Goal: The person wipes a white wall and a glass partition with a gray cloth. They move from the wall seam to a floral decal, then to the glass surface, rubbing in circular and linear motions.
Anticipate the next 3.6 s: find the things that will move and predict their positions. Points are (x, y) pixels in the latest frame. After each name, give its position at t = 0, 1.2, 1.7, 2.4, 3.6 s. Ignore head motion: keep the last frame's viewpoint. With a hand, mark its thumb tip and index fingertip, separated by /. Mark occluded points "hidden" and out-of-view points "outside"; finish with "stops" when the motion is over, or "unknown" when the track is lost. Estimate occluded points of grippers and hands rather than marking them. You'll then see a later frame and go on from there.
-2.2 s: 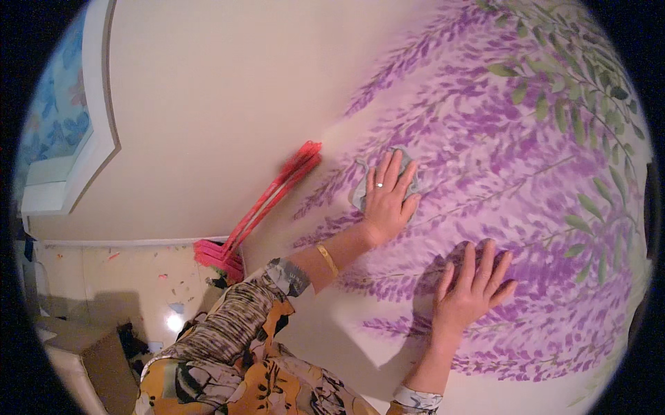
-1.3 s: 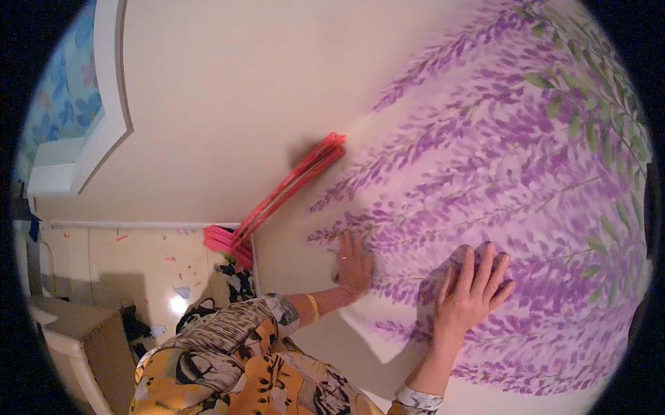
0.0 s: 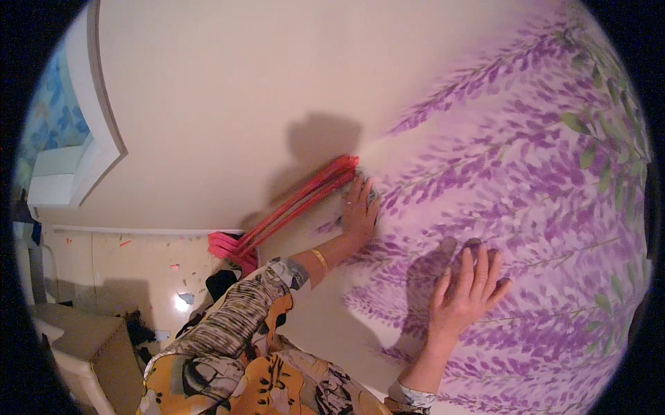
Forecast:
gray cloth: (364, 195) (448, 141) (377, 172) (349, 252) (430, 109)
left hand: (375, 202)/(367, 178) (479, 158)/(480, 121) (399, 175)/(391, 149) (346, 229)/(341, 218) (299, 134)/(300, 97)
right hand: (454, 270)/(468, 252) (450, 269)/(459, 252) (446, 262)/(452, 248) (396, 251)/(398, 237) (431, 109)/(452, 100)

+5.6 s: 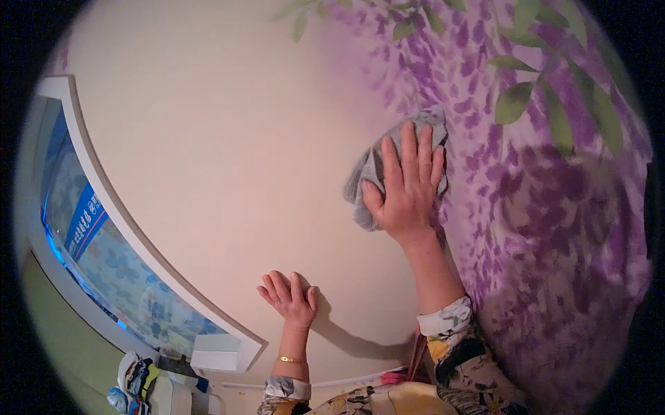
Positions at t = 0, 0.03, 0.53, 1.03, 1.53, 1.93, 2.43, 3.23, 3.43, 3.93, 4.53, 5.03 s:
gray cloth: (393, 166) (393, 165) (391, 247) (377, 224) (404, 203) (353, 221) (410, 243) (399, 266) (382, 234) (410, 234) (368, 236) (361, 200)
left hand: (310, 286)/(291, 270) (310, 286)/(291, 271) (310, 285)/(291, 270) (308, 287)/(289, 272) (313, 285)/(296, 270) (310, 285)/(288, 268) (308, 283)/(286, 267) (313, 286)/(294, 270) (314, 285)/(296, 271) (328, 283)/(313, 270) (307, 298)/(295, 283) (269, 295)/(257, 281)
right hand: (367, 181)/(388, 142) (366, 182)/(388, 142) (370, 261)/(378, 236) (360, 238)/(363, 210) (380, 209)/(394, 176) (323, 243)/(321, 208) (388, 252)/(393, 229) (382, 274)/(381, 257) (360, 242)/(361, 216) (388, 237)/(393, 211) (349, 244)/(344, 220) (335, 203)/(352, 166)

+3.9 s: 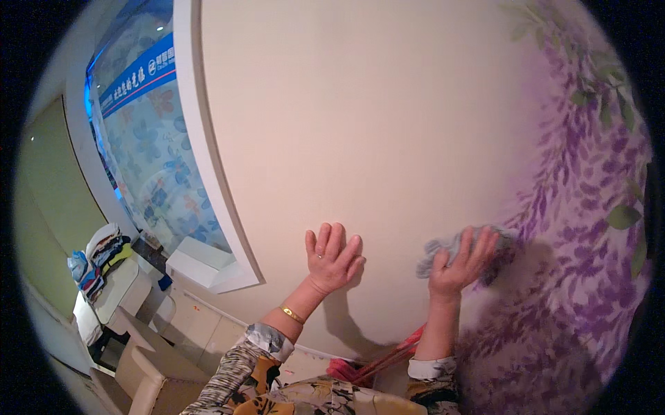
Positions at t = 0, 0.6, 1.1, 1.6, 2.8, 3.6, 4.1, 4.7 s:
gray cloth: (468, 254) (432, 235) (455, 201) (383, 248) (350, 189) (279, 197) (244, 170) (255, 207)
left hand: (361, 256)/(356, 236) (330, 259)/(331, 240) (294, 238)/(290, 218) (297, 242)/(293, 222) (275, 230)/(266, 211) (267, 234)/(252, 216) (251, 256)/(241, 243) (249, 261)/(240, 247)
right hand: (446, 245)/(465, 225) (409, 231)/(420, 209) (428, 189)/(465, 167) (365, 248)/(372, 227) (325, 191)/(333, 162) (268, 213)/(253, 192) (234, 186)/(216, 158) (244, 218)/(229, 194)

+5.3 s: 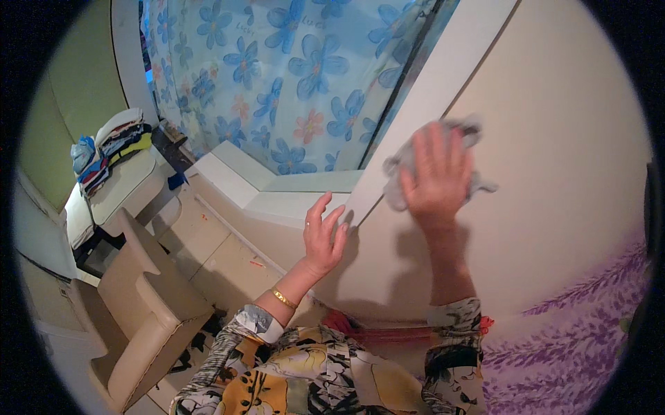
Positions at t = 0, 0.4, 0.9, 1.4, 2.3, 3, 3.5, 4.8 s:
gray cloth: (434, 164) (405, 173) (349, 232) (431, 202) (373, 237) (491, 234) (381, 228) (464, 290)
left hand: (344, 225)/(341, 206) (329, 226)/(327, 209) (319, 232)/(321, 220) (334, 240)/(336, 228) (339, 241)/(346, 230) (347, 243)/(358, 224) (324, 243)/(335, 232) (356, 211)/(364, 192)
right hand: (404, 171)/(416, 133) (375, 181)/(381, 145) (351, 243)/(337, 229) (412, 206)/(413, 178) (362, 246)/(357, 228) (469, 228)/(481, 206) (369, 234)/(364, 214) (457, 282)/(477, 289)

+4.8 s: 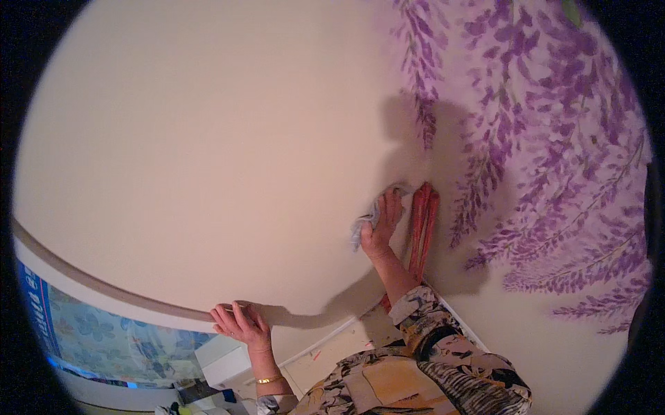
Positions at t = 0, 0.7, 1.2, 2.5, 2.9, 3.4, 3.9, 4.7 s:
gray cloth: (376, 213) (375, 253) (316, 246) (220, 306) (211, 301) (195, 281) (117, 253) (273, 305)
left hand: (251, 309)/(233, 301) (262, 305)/(251, 292) (275, 321)/(271, 311) (260, 325)/(226, 319) (241, 306)/(200, 298) (212, 274)/(172, 279) (138, 248)/(89, 250) (276, 301)/(262, 299)
right hand: (362, 220)/(382, 194) (381, 244)/(395, 239) (300, 252)/(315, 225) (227, 305)/(201, 299) (235, 298)/(213, 290) (222, 243)/(199, 241) (224, 246)/(204, 244) (221, 241)/(200, 238)

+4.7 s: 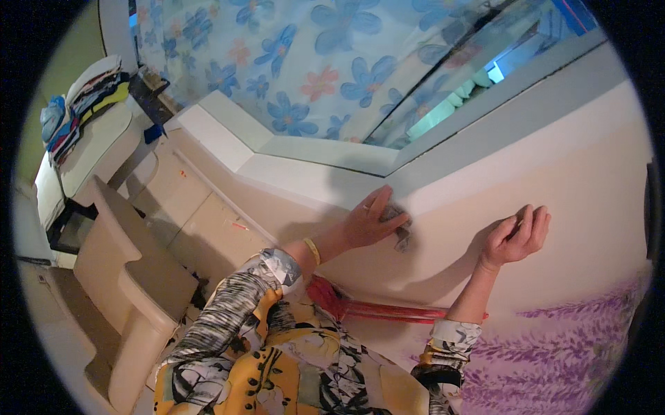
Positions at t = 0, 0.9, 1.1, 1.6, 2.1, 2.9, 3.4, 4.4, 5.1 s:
gray cloth: (394, 223) (343, 215) (344, 218) (365, 212) (387, 212) (435, 200) (470, 179) (487, 159) (573, 126)
left hand: (393, 223)/(407, 215) (341, 218)/(353, 194) (350, 213)/(357, 199) (367, 221)/(374, 189) (403, 203)/(404, 179) (445, 211)/(462, 177) (484, 205)/(504, 174) (495, 196)/(518, 165) (595, 164)/(610, 124)
right hand: (519, 218)/(530, 204) (513, 228)/(523, 215) (515, 232)/(525, 219) (510, 233)/(520, 220) (487, 223)/(488, 213) (483, 236)/(495, 228) (488, 222)/(512, 211) (474, 232)/(494, 222) (473, 222)/(491, 215)

